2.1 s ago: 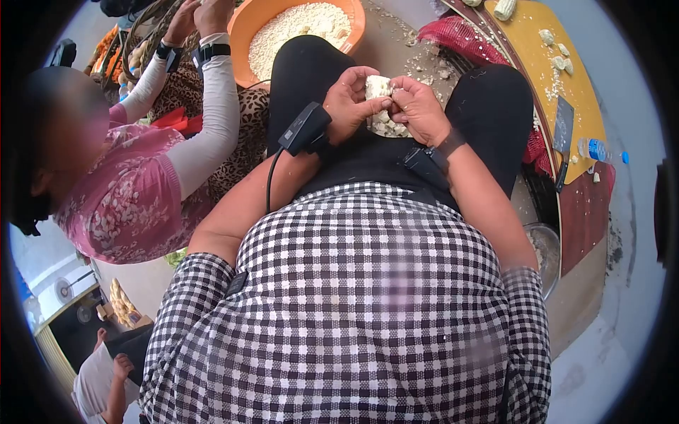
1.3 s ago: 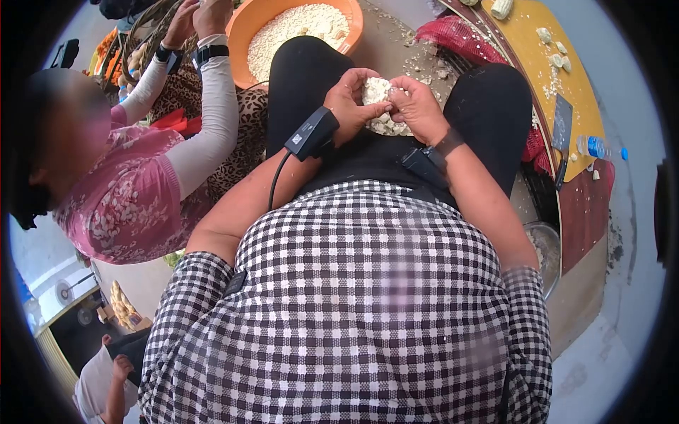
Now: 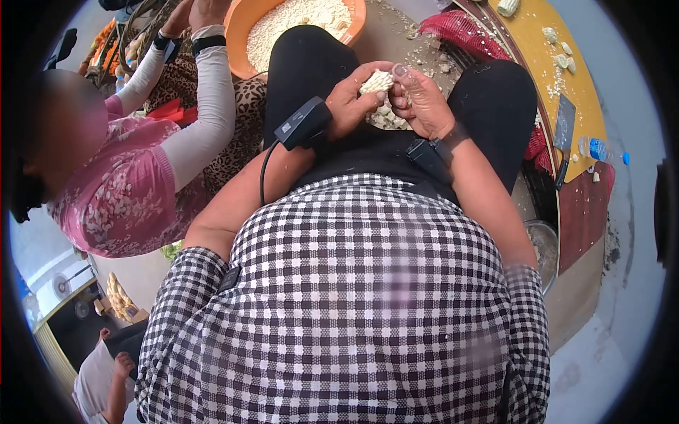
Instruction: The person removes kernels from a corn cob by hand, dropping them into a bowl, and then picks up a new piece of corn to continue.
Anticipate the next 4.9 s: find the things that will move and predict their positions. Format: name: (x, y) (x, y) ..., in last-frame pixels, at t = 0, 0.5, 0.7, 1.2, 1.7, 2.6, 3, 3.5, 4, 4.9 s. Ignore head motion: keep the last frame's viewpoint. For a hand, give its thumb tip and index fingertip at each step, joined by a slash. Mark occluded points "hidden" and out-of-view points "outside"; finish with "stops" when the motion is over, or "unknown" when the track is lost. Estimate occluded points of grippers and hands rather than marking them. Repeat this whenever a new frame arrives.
left hand: (384, 95)/(390, 67) (383, 107)/(384, 66) (377, 105)/(380, 68) (379, 107)/(384, 64) (381, 102)/(377, 61) (379, 104)/(381, 67) (374, 104)/(377, 59) (374, 106)/(378, 62) (377, 99)/(393, 76) (371, 103)/(393, 99)
right hand: (399, 68)/(393, 79) (394, 75)/(388, 82) (389, 75)/(382, 80) (389, 81)/(380, 79) (384, 82)/(380, 79) (387, 77)/(381, 74) (381, 79)/(377, 84) (389, 80)/(384, 82) (392, 88)/(382, 82) (382, 88)/(381, 90)

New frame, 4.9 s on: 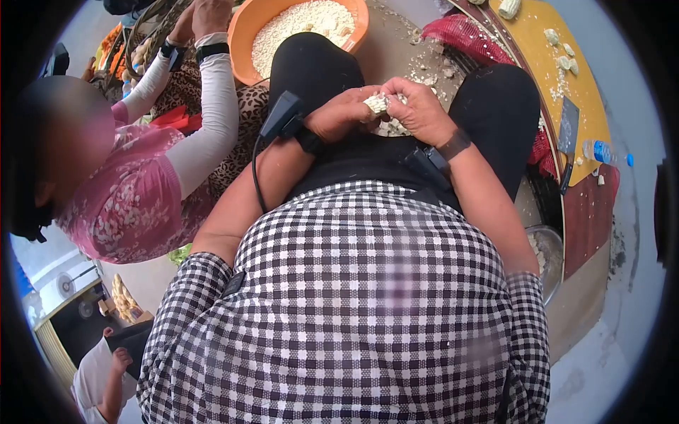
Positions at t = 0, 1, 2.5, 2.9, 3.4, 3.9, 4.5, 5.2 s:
left hand: (374, 115)/(396, 109) (375, 130)/(393, 126) (384, 121)/(392, 91) (386, 115)/(396, 86) (385, 120)/(389, 93) (388, 119)/(393, 94) (379, 111)/(376, 79) (381, 112)/(375, 76)
right hand: (385, 99)/(384, 100) (389, 123)/(391, 114) (382, 86)/(378, 89) (387, 73)/(378, 91) (373, 88)/(373, 97) (378, 78)/(372, 93) (378, 77)/(372, 95) (386, 72)/(372, 85)

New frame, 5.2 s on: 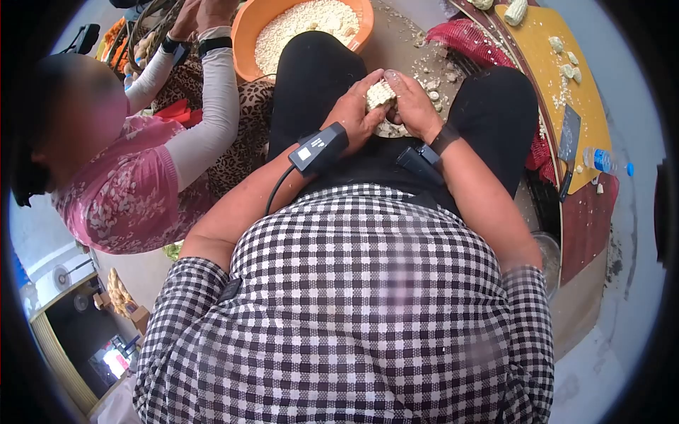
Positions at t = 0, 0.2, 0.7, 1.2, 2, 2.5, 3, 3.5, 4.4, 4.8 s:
short piece of white corn cob: (380, 94) (378, 95) (377, 97) (380, 102) (379, 101) (377, 92) (354, 72) (342, 66) (351, 74) (356, 76)
handful of white corn kernels: hidden hidden hidden hidden hidden hidden (398, 81) outside hidden hidden
left hand: (383, 110)/(378, 75) (382, 109)/(379, 75) (377, 105)/(377, 74) (382, 114)/(377, 77) (382, 111)/(376, 70) (380, 101)/(381, 67) (364, 79)/(369, 55) (352, 68)/(363, 52) (356, 88)/(363, 61) (361, 87)/(363, 67)
right hand: (389, 71)/(375, 84) (384, 73)/(374, 88) (382, 79)/(376, 89) (376, 78)/(374, 93) (380, 76)/(375, 86) (388, 75)/(379, 78) (386, 59)/(382, 63) outside (379, 16)/(372, 3) outside

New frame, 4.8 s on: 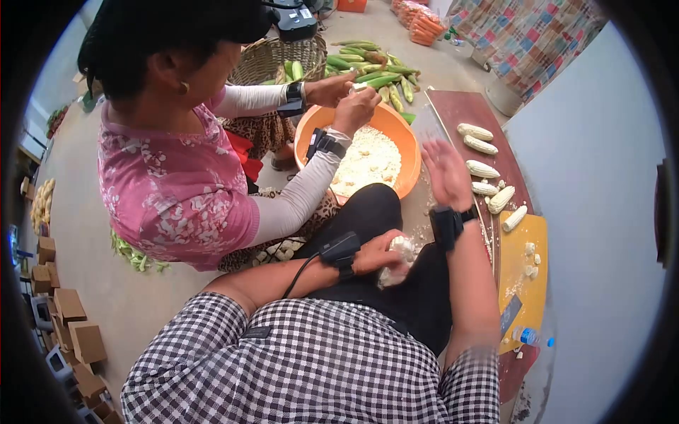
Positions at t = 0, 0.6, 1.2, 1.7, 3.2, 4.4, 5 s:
right hand: (440, 155)/(436, 141) (421, 241)/(414, 244) (420, 248)/(410, 249) (425, 244)/(411, 250) (415, 244)/(402, 247) (420, 244)/(407, 244) (414, 246)/(403, 248)

